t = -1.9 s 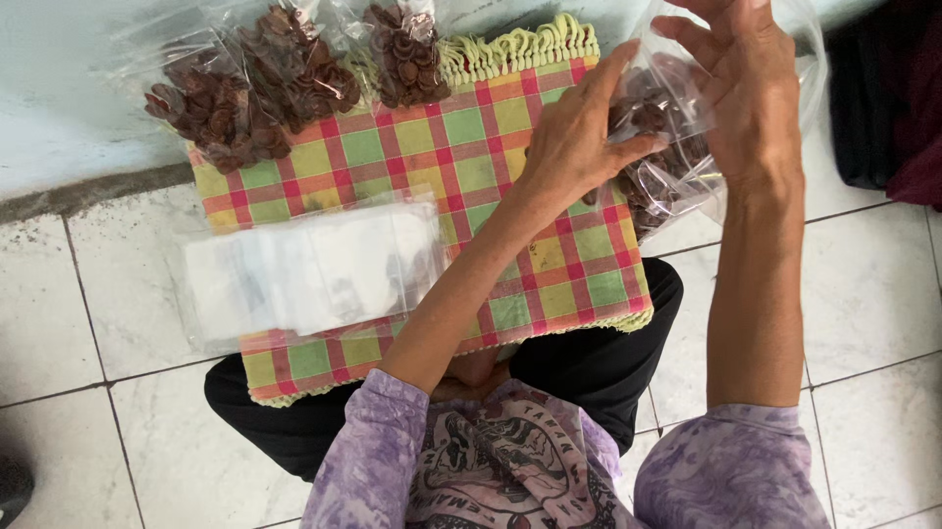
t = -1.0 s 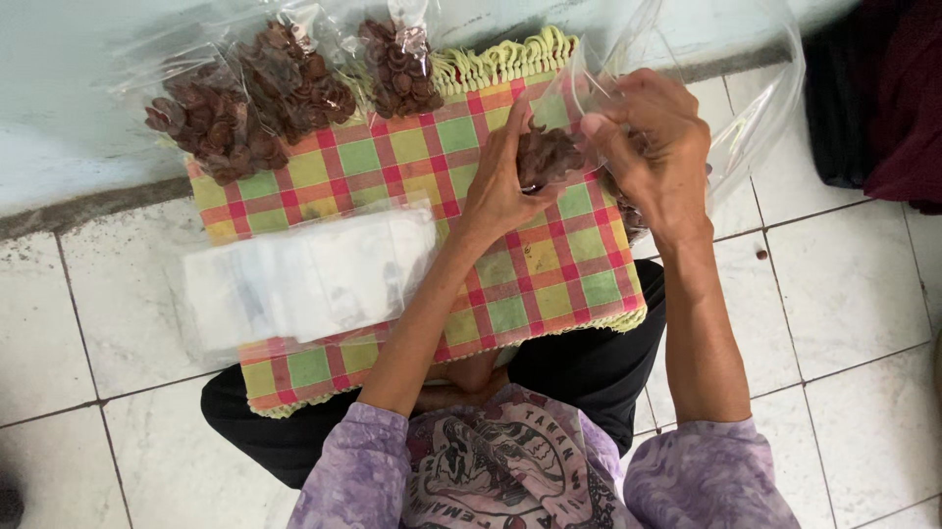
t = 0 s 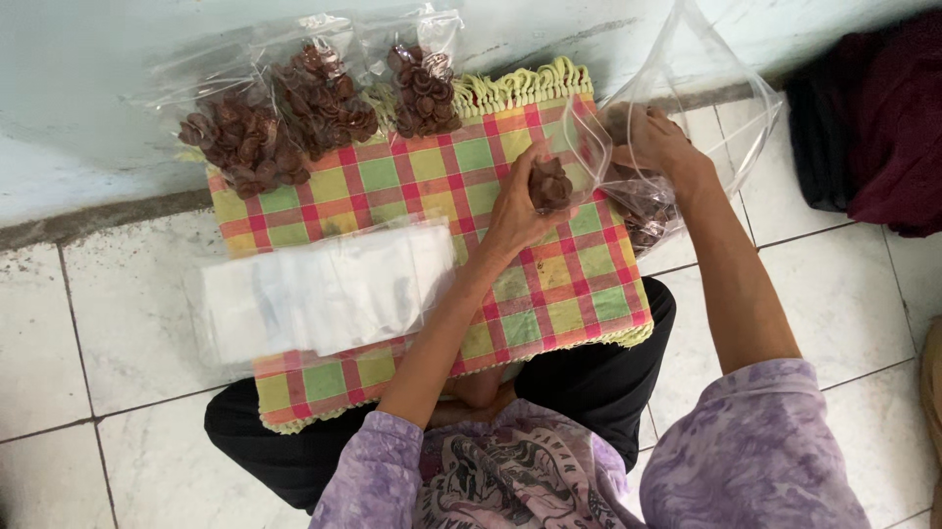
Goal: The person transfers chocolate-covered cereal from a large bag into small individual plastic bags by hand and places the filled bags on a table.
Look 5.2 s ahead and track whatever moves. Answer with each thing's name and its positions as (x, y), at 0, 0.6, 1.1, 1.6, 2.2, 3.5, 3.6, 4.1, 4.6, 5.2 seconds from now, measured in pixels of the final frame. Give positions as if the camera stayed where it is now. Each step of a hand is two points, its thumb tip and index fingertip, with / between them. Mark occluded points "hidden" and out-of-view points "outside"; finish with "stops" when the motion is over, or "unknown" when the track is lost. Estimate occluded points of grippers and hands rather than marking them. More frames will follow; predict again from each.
small clear zip bag of chocolate cereal: (561, 170) (606, 180) (599, 161) (625, 156) (631, 143) (615, 154) (613, 154) (593, 156) (580, 159) (576, 169)
handful of chocolate cereal: hidden hidden (657, 111) (709, 103) (742, 86) hidden hidden hidden hidden hidden
left hand: (582, 217)/(546, 141) (616, 231)/(591, 138) (613, 195)/(571, 133) (632, 190)/(602, 100) (620, 173)/(600, 88) (649, 191)/(600, 98) (647, 189)/(611, 124) (616, 197)/(554, 95) (592, 213)/(539, 111) (596, 199)/(556, 114)
right hand: (608, 153)/(620, 115) (598, 145)/(603, 141) (666, 89)/(674, 80) (736, 64)/(727, 74) (781, 47)/(762, 51) (659, 137)/(629, 124) (643, 135)/(623, 122) (632, 134)/(665, 157) (628, 123)/(626, 147) (605, 141)/(619, 158)

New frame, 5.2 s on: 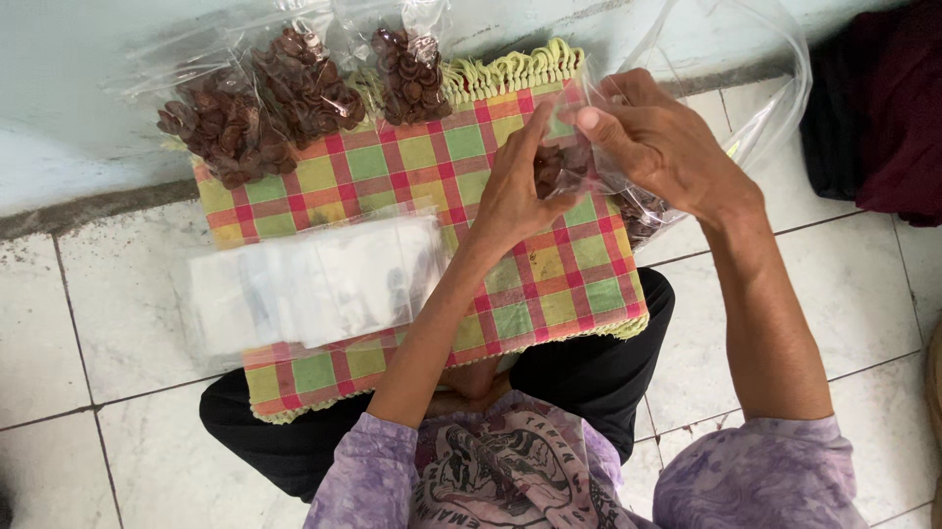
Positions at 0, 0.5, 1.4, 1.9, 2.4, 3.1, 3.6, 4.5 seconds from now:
small clear zip bag of chocolate cereal: (564, 159) (573, 158) (585, 155) (586, 157) (585, 158) (586, 151) (597, 149) (573, 156)
handful of chocolate cereal: hidden hidden hidden hidden (650, 101) (692, 98) (682, 107) (646, 110)
left hand: (587, 190)/(545, 100) (607, 190)/(564, 120) (597, 185)/(561, 124) (597, 186)/(567, 126) (593, 187)/(567, 129) (594, 173)/(565, 116) (606, 171)/(578, 113) (600, 187)/(550, 103)
right hand: (590, 130)/(607, 147) (594, 99)/(578, 101) (629, 119)/(640, 128) (603, 159)/(611, 99) (640, 111)/(628, 104) (683, 85)/(669, 76) (674, 116)/(645, 119) (636, 127)/(616, 138)

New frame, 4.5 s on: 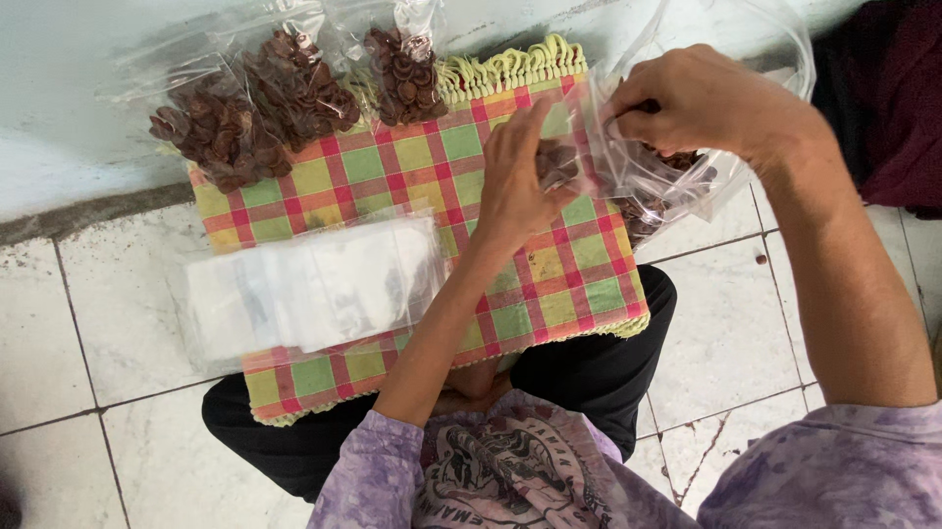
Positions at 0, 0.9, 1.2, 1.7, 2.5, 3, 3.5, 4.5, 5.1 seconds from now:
small clear zip bag of chocolate cereal: (568, 156) (504, 181) (497, 177) (497, 182) (496, 184) (500, 185) (506, 186) (498, 165) (515, 187)
handful of chocolate cereal: (642, 109) (524, 147) hidden hidden hidden hidden hidden hidden hidden
left hand: (596, 187)/(544, 101) (526, 205)/(487, 142) (522, 198)/(475, 146) (518, 199)/(474, 150) (516, 199)/(470, 155) (514, 204)/(476, 154) (517, 201)/(488, 156) (457, 179)/(430, 136) (486, 186)/(467, 143)
right hand: (631, 126)/(612, 137) (520, 146)/(515, 159) (532, 147)/(542, 159) (538, 161)/(552, 165) (518, 131)/(516, 144) (553, 152)/(564, 178) (518, 143)/(527, 160) (544, 151)/(547, 154) (553, 193)/(550, 188)

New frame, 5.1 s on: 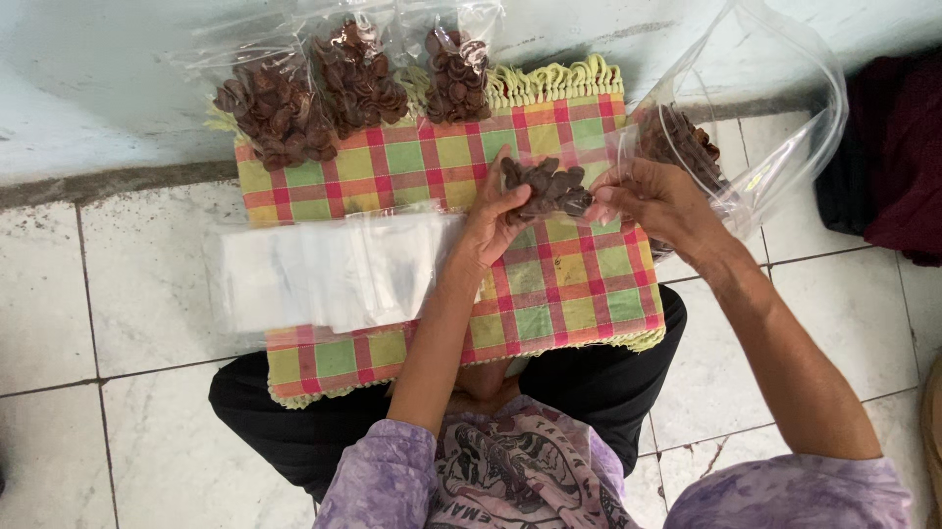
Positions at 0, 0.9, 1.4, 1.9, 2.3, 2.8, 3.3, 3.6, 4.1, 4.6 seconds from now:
small clear zip bag of chocolate cereal: (556, 188) (539, 178) (541, 187) stops
handful of chocolate cereal: hidden hidden hidden hidden hidden hidden hidden hidden (689, 131) (729, 88)
left hand: (526, 186)/(508, 145) (512, 183)/(506, 150) (487, 163)/(508, 159) (513, 179)/(515, 173) (507, 184)/(514, 174) (504, 186)/(509, 176) stops
right hand: (599, 194)/(594, 190) (569, 210)/(565, 181) (589, 188)/(585, 188) (586, 184)/(583, 176) (608, 168)/(588, 166) (703, 117)/(696, 123) (619, 184)/(633, 142) (635, 183)/(641, 159) (671, 158)/(683, 133) (693, 99)/(698, 87)

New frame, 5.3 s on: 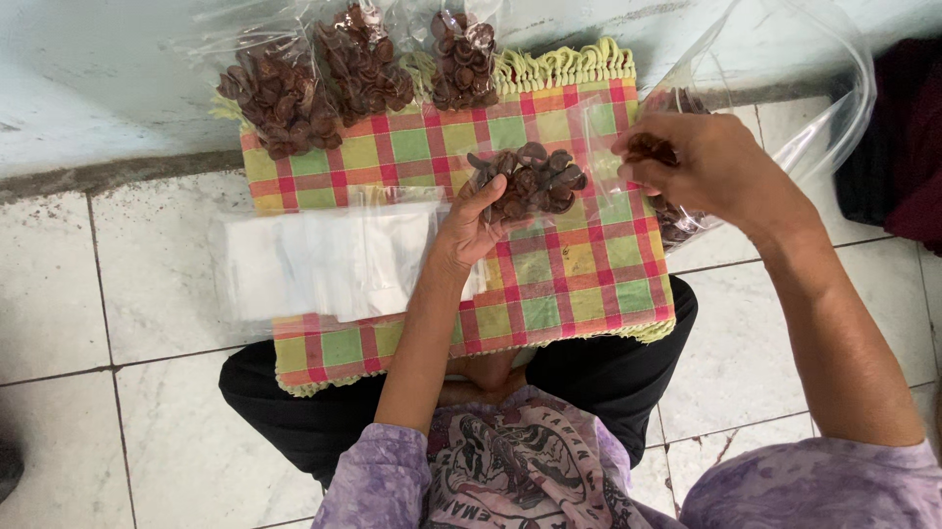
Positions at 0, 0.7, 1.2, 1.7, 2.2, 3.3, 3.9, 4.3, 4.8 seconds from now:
handful of chocolate cereal: (648, 148) (632, 158) (634, 139) (610, 137) (594, 136) hidden hidden hidden hidden
handful of chocolate cereal: hidden hidden hidden hidden hidden hidden hidden (699, 119) (743, 75)
right hand: (627, 171)/(618, 151) (632, 173)/(604, 145) (622, 157)/(603, 132) (618, 150)/(592, 119) (604, 137)/(599, 116) (662, 144)/(669, 114) (664, 171)/(658, 182) (693, 122)/(686, 109) (746, 71)/(748, 43)

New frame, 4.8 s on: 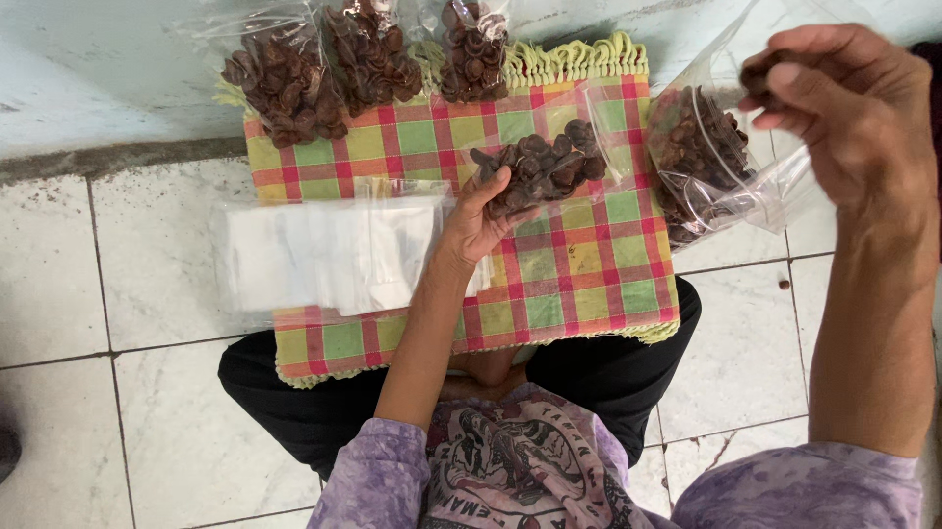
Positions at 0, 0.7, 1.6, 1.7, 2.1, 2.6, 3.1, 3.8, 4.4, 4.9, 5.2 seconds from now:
small clear zip bag of chocolate cereal: (548, 165) (556, 177) (549, 169) (549, 171) (553, 183) (547, 173) (548, 167) (553, 155) (564, 157) (554, 179) (532, 201)
handful of chocolate cereal: (765, 75) (599, 150) hidden hidden hidden hidden hidden hidden hidden hidden hidden
left hand: (506, 177)/(518, 157) (518, 188)/(528, 167) (507, 178)/(522, 161) (506, 179)/(523, 159) (515, 191)/(529, 162) (506, 180)/(517, 163) (515, 187)/(521, 161) (523, 174)/(536, 176) (531, 211)/(520, 183) (494, 182)/(503, 162) (534, 194)/(530, 173)
right hand: (769, 71)/(772, 42) (625, 155)/(611, 135) (657, 157)/(608, 147) (642, 153)/(604, 147) (636, 178)/(609, 178) (646, 160)/(612, 179) (652, 180)/(614, 180) (589, 147)/(624, 110) (582, 162)/(592, 123) (586, 172)/(581, 177) (569, 184)/(560, 174)

